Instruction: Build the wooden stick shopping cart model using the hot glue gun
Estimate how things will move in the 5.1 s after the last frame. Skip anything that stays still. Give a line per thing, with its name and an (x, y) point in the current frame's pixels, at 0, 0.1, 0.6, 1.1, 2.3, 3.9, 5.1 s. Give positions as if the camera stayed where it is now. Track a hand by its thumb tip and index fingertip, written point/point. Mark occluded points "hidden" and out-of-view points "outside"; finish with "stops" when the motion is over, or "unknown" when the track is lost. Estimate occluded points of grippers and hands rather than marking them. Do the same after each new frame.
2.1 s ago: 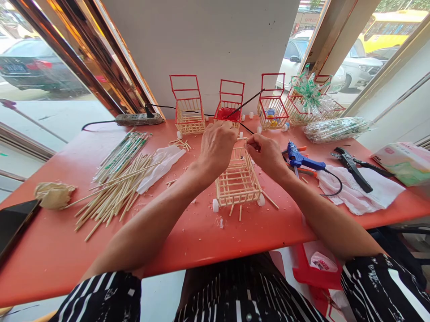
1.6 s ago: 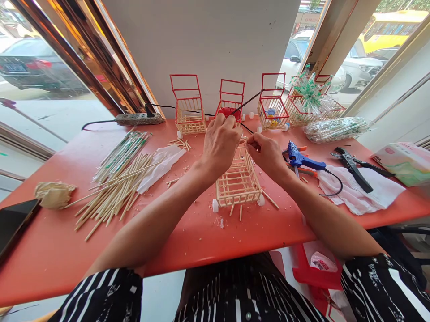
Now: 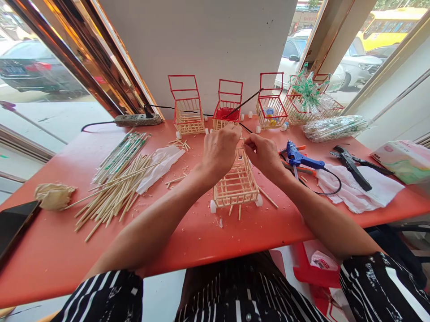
left hand: (232, 140)/(237, 144) (233, 140)/(237, 143) (219, 116)/(228, 118) (223, 126)/(229, 129) (235, 136)/(234, 144) (240, 138)/(238, 144) (235, 137)/(236, 144)

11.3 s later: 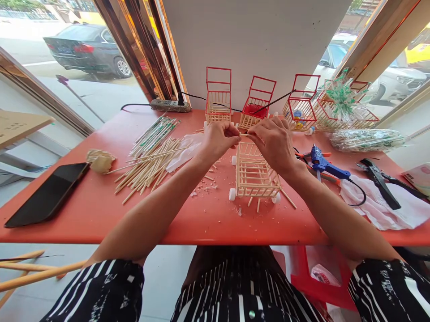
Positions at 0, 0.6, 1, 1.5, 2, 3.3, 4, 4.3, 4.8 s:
left hand: (240, 140)/(239, 136) (241, 138)/(240, 139) (241, 138)/(240, 139) (241, 140)/(240, 137) (240, 139)/(237, 132) (237, 129)/(231, 132) (241, 133)/(240, 133) stops
right hand: (248, 133)/(248, 135) (249, 134)/(246, 136) (249, 133)/(247, 137) (250, 133)/(248, 138) (297, 108)/(286, 106) (290, 134)/(282, 131) (244, 131)/(241, 136) (246, 130)/(244, 137) (246, 131)/(244, 139)

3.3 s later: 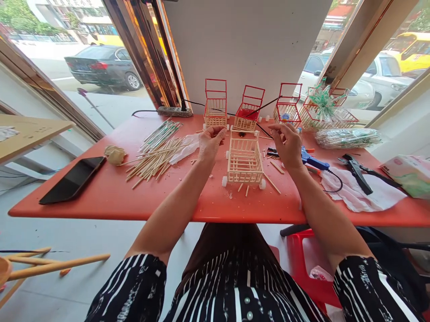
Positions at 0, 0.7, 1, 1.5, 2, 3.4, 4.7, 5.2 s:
left hand: (230, 128)/(224, 130) (233, 131)/(232, 131) (233, 132)/(233, 130) (233, 132)/(232, 131) (232, 132)/(232, 132) (252, 127)/(255, 131) (233, 132)/(233, 132) (233, 133)/(232, 132)
right hand: (273, 131)/(268, 129) (235, 129)/(233, 134) (236, 128)/(236, 135) (237, 129)/(237, 137) (237, 128)/(235, 137) (262, 140)/(259, 139) (261, 139)/(256, 140) (258, 141)/(255, 141)

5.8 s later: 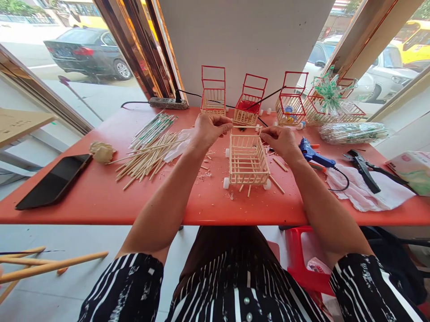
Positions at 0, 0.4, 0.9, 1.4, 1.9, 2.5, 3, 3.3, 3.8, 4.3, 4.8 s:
left hand: (233, 127)/(232, 123) (233, 126)/(232, 127) (233, 124)/(232, 127) (255, 124)/(255, 127) (258, 125)/(256, 135) (230, 122)/(229, 124) (231, 127)/(233, 128) (231, 128)/(233, 130) (230, 128)/(232, 130) (224, 121)/(230, 125) (230, 127)/(236, 122)
right hand: (258, 135)/(257, 136) (258, 136)/(257, 137) (259, 136)/(257, 137) (258, 135)/(256, 137) (259, 136)/(258, 138) (259, 134)/(258, 127) (257, 130)/(257, 126) (259, 127)/(258, 125) (261, 131)/(261, 132) (279, 115)/(271, 123) (255, 126)/(248, 120)

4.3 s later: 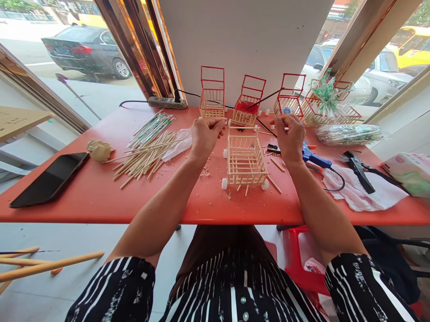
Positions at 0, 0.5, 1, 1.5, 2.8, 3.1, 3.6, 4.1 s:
left hand: (223, 121)/(228, 125) (229, 127)/(234, 122) (228, 127)/(236, 129) (233, 127)/(239, 130) (223, 157)/(223, 152) (227, 154)/(225, 154) (226, 153)/(226, 155) (220, 148)/(227, 148)
right hand: (277, 116)/(268, 124) (253, 126)/(246, 120) (246, 128)/(239, 125) (239, 127)/(234, 124) (266, 152)/(259, 146) (261, 155)/(256, 150) (262, 151)/(258, 152) (259, 149)/(258, 151)

